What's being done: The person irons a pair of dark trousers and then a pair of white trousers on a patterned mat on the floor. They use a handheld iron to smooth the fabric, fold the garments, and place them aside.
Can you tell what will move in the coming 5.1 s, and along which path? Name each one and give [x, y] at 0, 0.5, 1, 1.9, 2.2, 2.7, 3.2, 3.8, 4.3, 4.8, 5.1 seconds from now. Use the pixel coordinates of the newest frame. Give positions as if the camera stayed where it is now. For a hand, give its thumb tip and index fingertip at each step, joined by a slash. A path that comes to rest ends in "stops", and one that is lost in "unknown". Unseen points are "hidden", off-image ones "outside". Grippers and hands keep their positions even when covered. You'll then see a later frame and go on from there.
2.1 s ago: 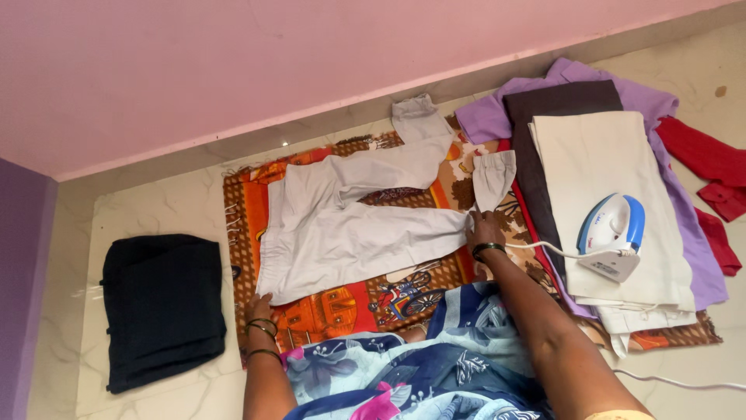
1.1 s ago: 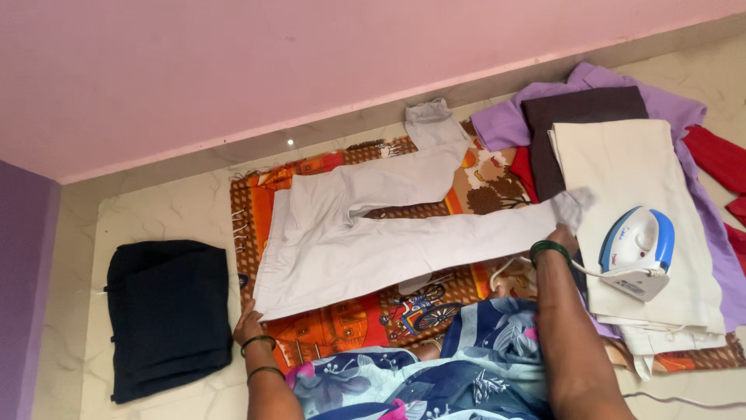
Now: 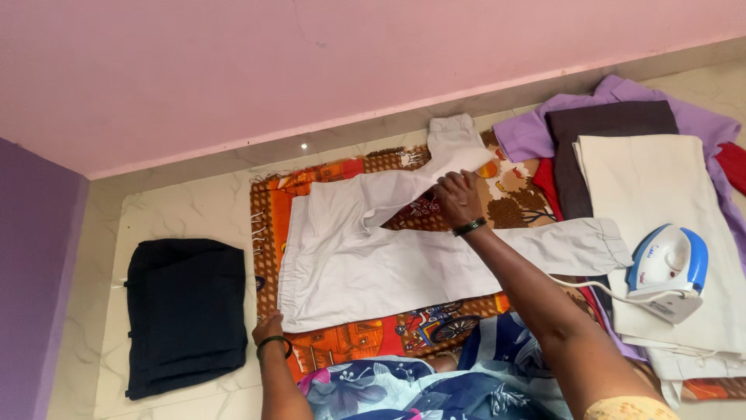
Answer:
white trousers: [408, 245] [405, 253] [414, 243] [426, 235] [422, 230] [409, 218] [410, 228] [419, 233] [417, 234] [398, 230] [398, 230]
blue and white iron: [668, 272] [668, 272] [668, 272] [668, 272] [668, 272] [668, 272] [668, 272] [668, 272] [665, 257] [664, 257] [632, 229]
left hand: [282, 312]/[280, 308] [284, 309]/[280, 305] [284, 307]/[281, 303] [302, 238]/[278, 231] [308, 223]/[292, 227] [252, 216]/[248, 222] [267, 242]/[241, 238] [291, 295]/[273, 299] [289, 286]/[278, 294] [244, 300]/[232, 299] [266, 285]/[260, 282]
right hand: [441, 193]/[435, 186] [473, 261]/[460, 224] [468, 181]/[469, 181] [539, 237]/[582, 238] [546, 209]/[570, 189] [595, 131]/[593, 116] [581, 179]/[613, 154] [580, 246]/[597, 230] [655, 270]/[709, 253] [664, 259]/[717, 246] [640, 243]/[674, 209]

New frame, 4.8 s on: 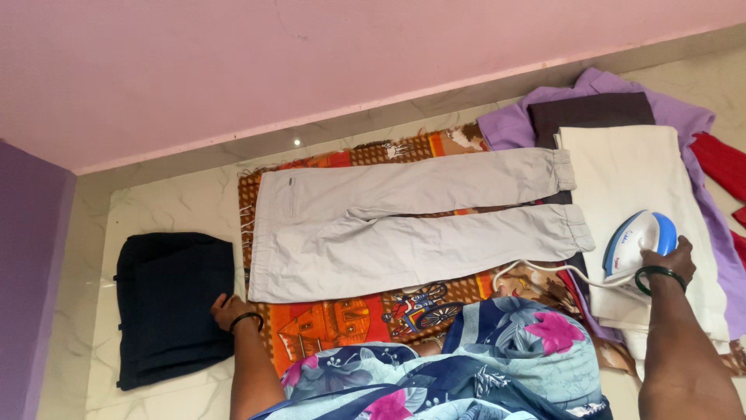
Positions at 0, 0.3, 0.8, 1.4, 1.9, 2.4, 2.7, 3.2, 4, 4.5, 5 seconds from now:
blue and white iron: [639, 245] [608, 219] [396, 239] [322, 267] [298, 264] [285, 239] [301, 204] [301, 200] [466, 185] [496, 195] [533, 230]
left hand: [235, 294]/[224, 293] [257, 279]/[251, 276] [306, 273]/[307, 278] [302, 275]/[310, 279] [297, 279]/[313, 279] [303, 276]/[314, 283] [304, 274]/[318, 282] [303, 274]/[312, 282] [296, 280]/[303, 289] stops
right hand: [637, 247]/[687, 234] [614, 231]/[646, 199] [413, 245]/[400, 217] [349, 268]/[327, 252] [323, 265]/[297, 252] [313, 245]/[289, 230] [321, 214]/[306, 190] [318, 205]/[300, 185] [475, 192]/[479, 166] [503, 206]/[508, 179] [540, 243]/[542, 215]

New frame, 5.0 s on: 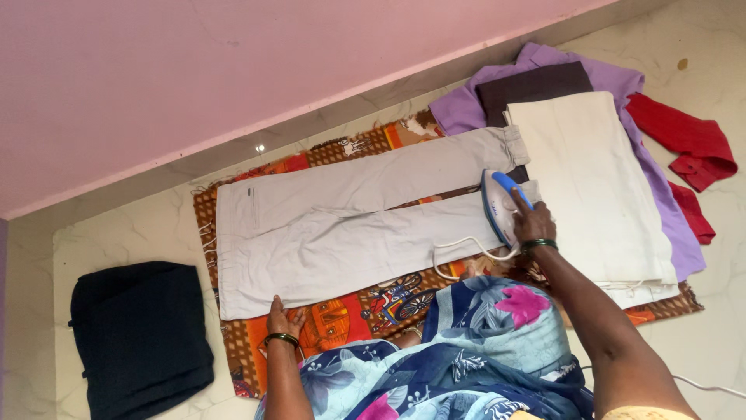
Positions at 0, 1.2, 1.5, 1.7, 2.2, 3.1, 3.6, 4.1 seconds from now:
white trousers: [367, 224] [373, 228] [373, 226] [376, 230] [370, 216] [332, 246] [332, 247] [343, 251]
blue and white iron: [506, 207] [613, 237] stops
left hand: [275, 292]/[280, 299] [259, 291]/[263, 291] [255, 286]/[257, 284] [246, 288]/[247, 286] [219, 285]/[209, 267] [231, 292]/[215, 300] [269, 327]/[239, 343] [219, 324]/[216, 335]
right hand: [515, 217]/[513, 189] [469, 247]/[470, 223] [406, 282]/[389, 254] [448, 239]/[446, 233] [616, 163]/[610, 150] [450, 194]/[449, 177] [438, 276]/[417, 255] [438, 217]/[440, 215]

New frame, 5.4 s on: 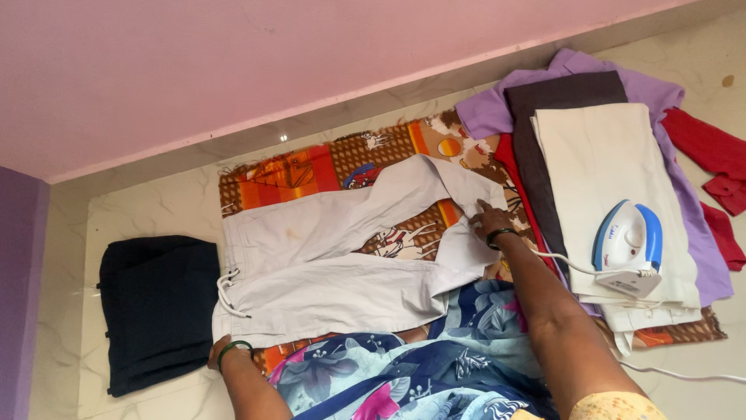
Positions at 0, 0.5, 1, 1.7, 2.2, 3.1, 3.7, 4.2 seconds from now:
white trousers: [344, 257] [345, 256] [352, 259] [363, 278] [354, 223] [358, 215] [362, 208] [352, 212]
left hand: [231, 334]/[217, 346] [230, 332]/[218, 341] [213, 318]/[201, 329] [188, 331]/[176, 326] [194, 272]/[182, 272] [245, 278]/[252, 285] [242, 278]/[247, 280] [218, 281]/[219, 283]
right hand: [475, 231]/[467, 222] [509, 181]/[519, 157] [482, 238]/[492, 220] [587, 220]/[585, 217] [542, 139]/[565, 145] [453, 157]/[470, 154] [473, 151]/[479, 149] [494, 147]/[496, 143]

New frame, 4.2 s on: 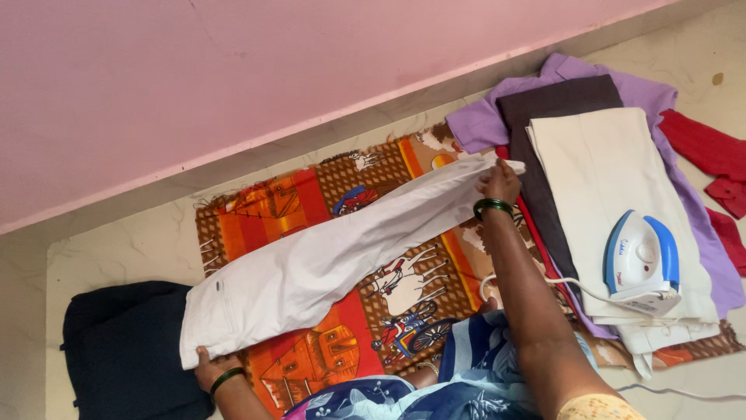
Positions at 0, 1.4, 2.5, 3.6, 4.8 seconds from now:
white trousers: [344, 251] [368, 263] [354, 242] [349, 269] [379, 404]
left hand: [197, 343]/[199, 342] [225, 331]/[217, 347] [203, 347]/[190, 358] [167, 340]/[175, 335] [230, 354]/[234, 351]
right hand: [495, 167]/[496, 161] [523, 227]/[570, 234] [501, 190]/[524, 186] [538, 186]/[541, 184] [634, 256]/[679, 242]

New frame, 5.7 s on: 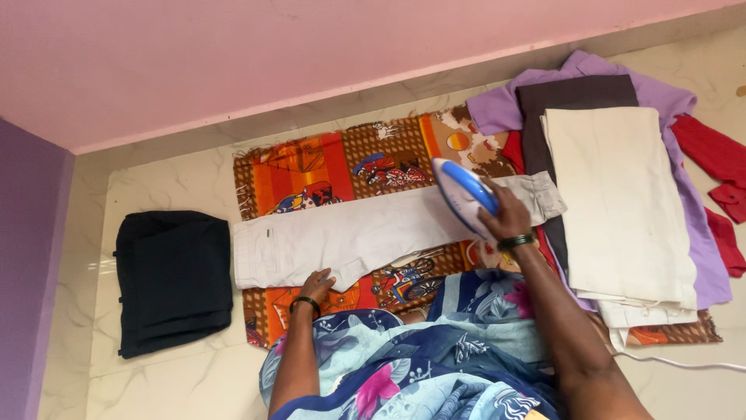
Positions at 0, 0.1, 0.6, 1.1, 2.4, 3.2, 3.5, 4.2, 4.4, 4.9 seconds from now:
blue and white iron: [469, 198] [430, 212] [372, 258] [388, 238] [511, 212] [493, 207] [411, 226] [381, 238] [361, 230] [307, 254]
left hand: [338, 276]/[331, 265] [337, 276]/[331, 266] [341, 284]/[335, 270] [342, 290]/[339, 275] [340, 287]/[335, 274] [341, 279]/[332, 268] [363, 272]/[359, 264] [367, 284]/[363, 279] [366, 282]/[360, 277] [368, 285]/[365, 267]
right hand: [482, 212]/[485, 180] [446, 222]/[441, 193] [371, 267]/[356, 244] [386, 235]/[374, 216] [516, 204]/[526, 181] [489, 202]/[505, 175] [408, 224]/[415, 194] [404, 242]/[392, 220] [386, 233]/[372, 212] [333, 248]/[310, 234]

